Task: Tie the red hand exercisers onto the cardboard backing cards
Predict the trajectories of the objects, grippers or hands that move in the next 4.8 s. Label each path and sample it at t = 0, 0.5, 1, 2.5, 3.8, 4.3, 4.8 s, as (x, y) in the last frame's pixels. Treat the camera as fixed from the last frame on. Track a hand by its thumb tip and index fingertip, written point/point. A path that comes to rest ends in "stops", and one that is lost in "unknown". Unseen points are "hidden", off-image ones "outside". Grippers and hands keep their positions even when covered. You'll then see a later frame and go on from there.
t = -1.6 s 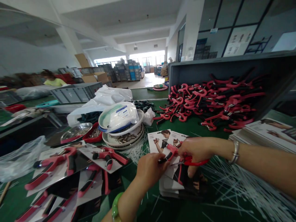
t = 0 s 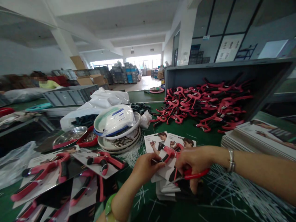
red hand exerciser tied to a backing card: (173, 158) (131, 155) (84, 152) stops
red-handled scissors: (191, 175) (208, 153) (209, 150) (215, 154) stops
printed cardboard backing card: (185, 145) (185, 145) (185, 145) (169, 148) (178, 156) (182, 160) (163, 151)
white zip tie: hidden hidden hidden (179, 149) (185, 178) hidden hidden
right hand: (197, 194)/(188, 174) (210, 154)/(205, 152) (207, 163)/(205, 163) (186, 151)/(186, 154) (186, 139)/(185, 144) (175, 138)/(171, 135) (173, 132)/(171, 138)

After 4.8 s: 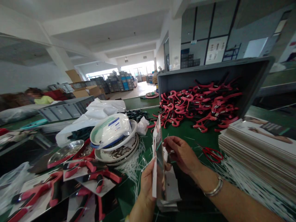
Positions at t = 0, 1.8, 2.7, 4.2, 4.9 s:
printed cardboard backing card: (158, 159) (167, 151) hidden (169, 156) (160, 153)
white zip tie: hidden (163, 194) hidden (191, 163) (176, 149)
left hand: (156, 159)/(159, 155) (160, 159)/(153, 147) unknown

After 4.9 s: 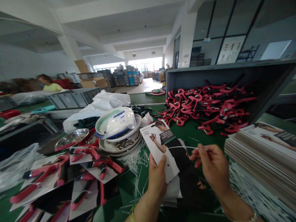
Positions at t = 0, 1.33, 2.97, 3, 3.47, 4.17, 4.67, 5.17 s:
printed cardboard backing card: (165, 150) hidden (156, 159) (156, 160) (156, 160) (178, 161) (176, 159) (175, 164)
white zip tie: (183, 147) (177, 151) hidden hidden hidden (171, 167) hidden hidden
right hand: (198, 146)/(202, 151) (183, 148)/(185, 156) (169, 159)/(162, 159) (169, 160)/(161, 159) (168, 156)/(162, 156) (196, 140)/(192, 133) (192, 147)/(188, 143) (212, 170)/(208, 172)

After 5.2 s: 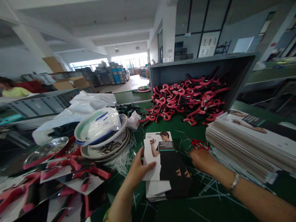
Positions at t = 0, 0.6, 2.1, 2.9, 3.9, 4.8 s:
printed cardboard backing card: (163, 159) (165, 155) (164, 158) (159, 155) (161, 148) (167, 150)
white zip tie: hidden hidden (164, 152) hidden (164, 136) (171, 140)
white zip tie: hidden (203, 146) hidden (169, 154) (177, 161) (164, 160)
left hand: (154, 161)/(145, 148) (155, 163)/(148, 150) (151, 157)/(151, 163) (148, 158)/(143, 161) (154, 152)/(150, 151) (162, 154)/(162, 156)
right hand: (196, 158)/(193, 161) (198, 134)/(199, 137) (167, 145)/(162, 143) (159, 159)/(156, 164) (166, 160)/(162, 159) (170, 162)/(167, 155)

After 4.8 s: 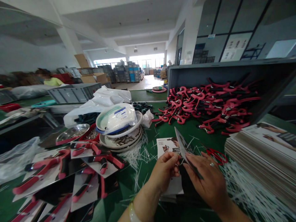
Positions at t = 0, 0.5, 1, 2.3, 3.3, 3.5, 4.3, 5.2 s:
printed cardboard backing card: (184, 153) (185, 152) (185, 155) (174, 149) (176, 158) stops
red and black hand exerciser: hidden hidden hidden (213, 124) (192, 135) (196, 141) (171, 155) (176, 153)
white zip tie: (181, 162) (179, 162) hidden (155, 156) (156, 155) (156, 155) (156, 155) hidden
left hand: (179, 155)/(178, 158) (180, 159)/(180, 162) (176, 158)/(174, 153) (165, 167)/(166, 155) (166, 166)/(166, 156) (166, 166)/(166, 156) (170, 176)/(156, 146) (176, 148)/(174, 142)
right hand: (187, 165)/(185, 158) (187, 173)/(186, 166) (182, 175)/(177, 170) (208, 115)/(211, 115) (191, 133)/(194, 133) (200, 143)/(196, 140) (170, 172)/(173, 159) (181, 161)/(176, 161)

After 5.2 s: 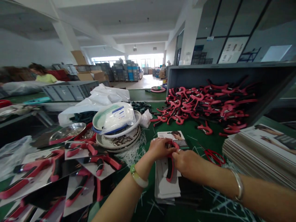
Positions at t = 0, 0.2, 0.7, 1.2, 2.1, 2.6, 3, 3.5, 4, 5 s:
red and black hand exerciser: (174, 154) (173, 153) (174, 153) (175, 152) (175, 152) (172, 155) (172, 155) (170, 155) stops
white zip tie: hidden hidden hidden hidden hidden hidden hidden (159, 162) (165, 160) (167, 161)
left hand: (175, 149)/(172, 142) (175, 147)/(174, 143) (175, 146)/(176, 146) (174, 146)/(176, 147) (174, 145)/(176, 146) (172, 155)/(171, 148) (170, 155)/(167, 147) (156, 165)/(157, 162) (159, 163)/(163, 160) (166, 163)/(167, 163)
right hand: (180, 162)/(175, 162) (179, 160)/(175, 160) (178, 148)/(176, 150) (176, 149)/(176, 153) (177, 149)/(175, 146) (173, 151)/(170, 152) (178, 163)/(175, 164) (174, 170)/(171, 171) (169, 161)/(167, 163) (167, 166)/(170, 169)

